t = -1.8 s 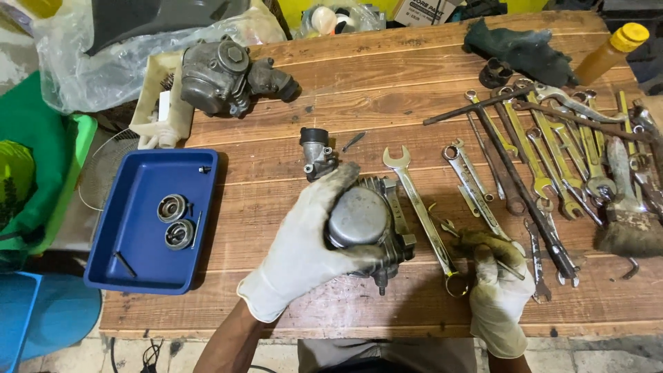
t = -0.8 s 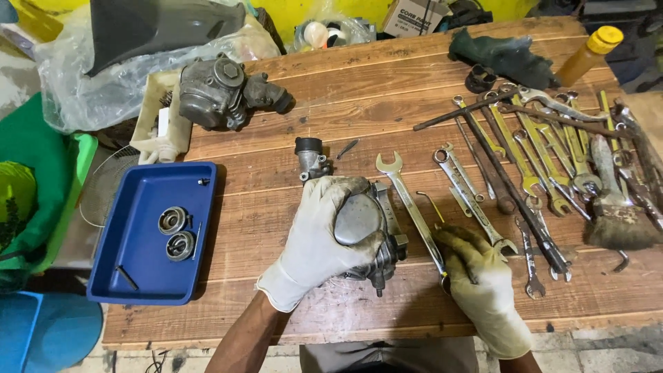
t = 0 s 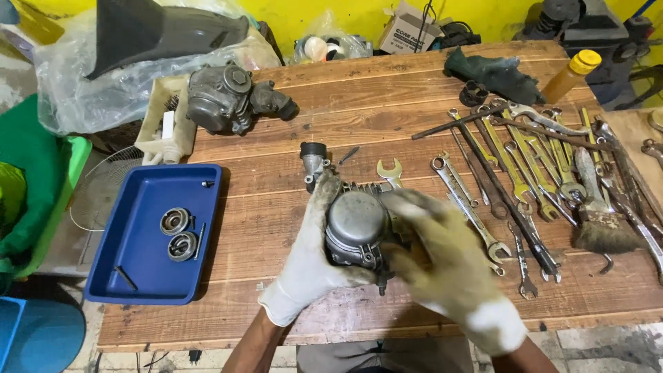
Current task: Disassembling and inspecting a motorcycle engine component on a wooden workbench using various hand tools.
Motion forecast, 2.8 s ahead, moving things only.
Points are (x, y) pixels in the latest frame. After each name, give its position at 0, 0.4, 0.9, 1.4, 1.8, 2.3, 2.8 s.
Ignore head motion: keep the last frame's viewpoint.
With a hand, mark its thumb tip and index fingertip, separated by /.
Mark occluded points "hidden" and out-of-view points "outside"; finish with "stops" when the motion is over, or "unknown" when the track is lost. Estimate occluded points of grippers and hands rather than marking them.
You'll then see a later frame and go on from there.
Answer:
grey finned cylinder head: (363, 238) (358, 245) (357, 243) (361, 251) (364, 258) (368, 266) (357, 251)
round silver cam cover: (356, 221) (353, 227) (346, 224) (351, 232) (355, 239) (360, 246) (352, 236)
left hand: (374, 282)/(330, 177) (376, 259)/(331, 200) (394, 265)/(338, 203) (407, 269)/(347, 209) (409, 262)/(342, 203) (408, 264)/(338, 207) (406, 264)/(331, 214)
right hand: (391, 260)/(384, 200) (344, 271)/(333, 189) (331, 250)/(351, 192) (331, 234)/(361, 226) (333, 235)/(359, 226) (345, 218)/(363, 209) (348, 212)/(355, 203)

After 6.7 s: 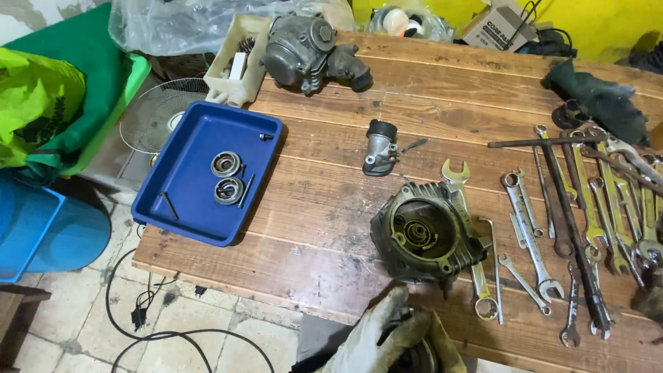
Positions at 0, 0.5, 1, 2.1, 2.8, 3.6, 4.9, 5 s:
grey finned cylinder head: (427, 234) (427, 234) (427, 234) (427, 234) (427, 235) (426, 234) (412, 238) (411, 237)
round silver cam cover: hidden (363, 335) (220, 232) (196, 206) stops

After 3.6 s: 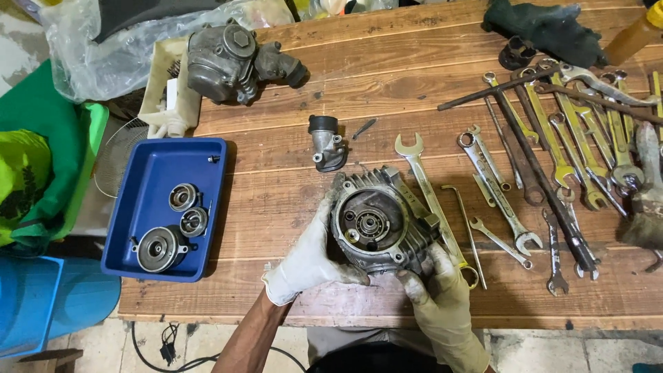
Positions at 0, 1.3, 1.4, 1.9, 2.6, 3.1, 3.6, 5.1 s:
grey finned cylinder head: (379, 223) (364, 231) (363, 230) (362, 231) stops
left hand: (369, 281)/(341, 179) (334, 225)/(326, 190) (333, 225)/(325, 191) (329, 229)/(324, 200) (312, 261)/(320, 251) (314, 263)/(320, 252) (328, 280)/(330, 269) (326, 254)/(325, 242)
right hand: (405, 278)/(429, 244) (414, 235)/(402, 224) (410, 234)/(395, 226) (415, 243)/(407, 239) (424, 275)/(421, 240) (406, 278)/(410, 242) (414, 263)/(421, 231) (409, 243)/(406, 225)

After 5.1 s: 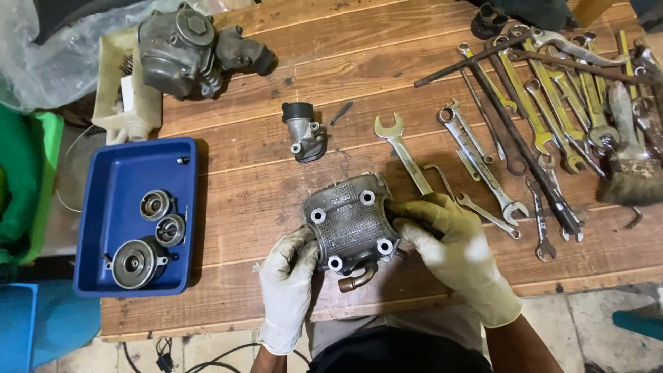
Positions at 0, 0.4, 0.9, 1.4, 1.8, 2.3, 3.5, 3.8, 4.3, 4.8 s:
grey finned cylinder head: (348, 226) (349, 225) (351, 226) (354, 224) (355, 228) (371, 223) (306, 254) (305, 254) (318, 253) (344, 249)
left hand: (314, 248)/(312, 237) (313, 248)/(310, 236) (311, 248)/(313, 238) (334, 252)/(308, 219) (329, 203)/(331, 184) (385, 273)/(367, 180) (289, 296)/(259, 202) (289, 296)/(257, 203) (303, 294)/(270, 207) (339, 298)/(325, 211)
right hand: (398, 228)/(394, 209) (398, 223)/(395, 208) (399, 222)/(398, 205) (400, 234)/(398, 197) (380, 328)/(398, 258) (403, 304)/(394, 273) (340, 295)/(344, 267) (339, 294)/(342, 267) (359, 288)/(356, 259) (399, 276)/(400, 242)

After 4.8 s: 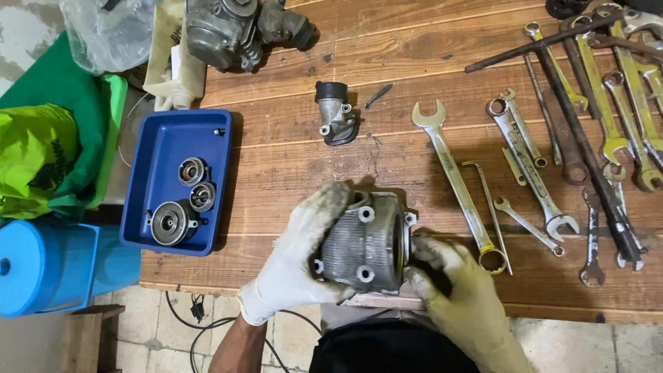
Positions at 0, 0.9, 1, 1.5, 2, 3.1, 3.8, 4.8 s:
left hand: (349, 289)/(345, 200) (349, 296)/(317, 240) (347, 292)/(318, 242) (351, 284)/(312, 226) (347, 279)/(312, 225) (371, 288)/(316, 222) (370, 291)/(324, 223) (367, 283)/(327, 220)
right hand: (418, 275)/(425, 240) (397, 250)/(385, 229) (398, 249)/(389, 221) (391, 246)/(399, 220) (394, 242)/(393, 225) (395, 241)/(400, 212) (388, 240)/(393, 214) (389, 236)/(392, 215)

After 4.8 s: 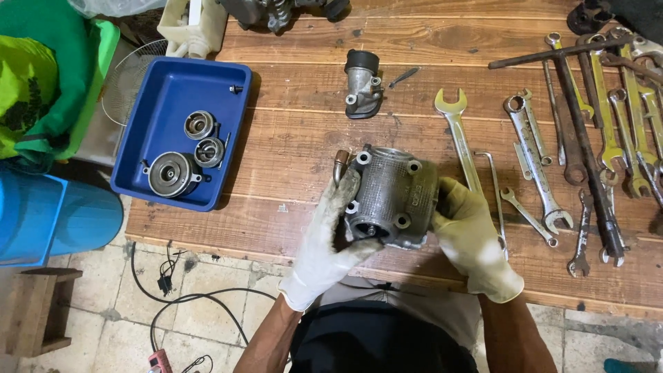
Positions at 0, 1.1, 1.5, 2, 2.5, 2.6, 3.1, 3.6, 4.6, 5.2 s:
grey finned cylinder head: (392, 197) (391, 195) (389, 194) (372, 177) (376, 176) (376, 176) (380, 174) (381, 177) (373, 178) (371, 178)
left hand: (384, 246)/(353, 181) (373, 221)/(364, 168) (369, 222)/(362, 171) (342, 186)/(339, 145) (345, 207)/(333, 182) (355, 211)/(338, 183) (377, 220)/(352, 196) (388, 225)/(352, 185) (375, 217)/(348, 179) (379, 215)/(340, 181)
right hand: (407, 206)/(412, 187) (404, 200)/(412, 179) (404, 199)/(410, 177) (382, 211)/(392, 193) (400, 208)/(406, 194) (401, 210)/(408, 193) (387, 209)/(401, 192) (385, 199)/(395, 196) (375, 192)/(386, 188) (402, 210)/(403, 195)

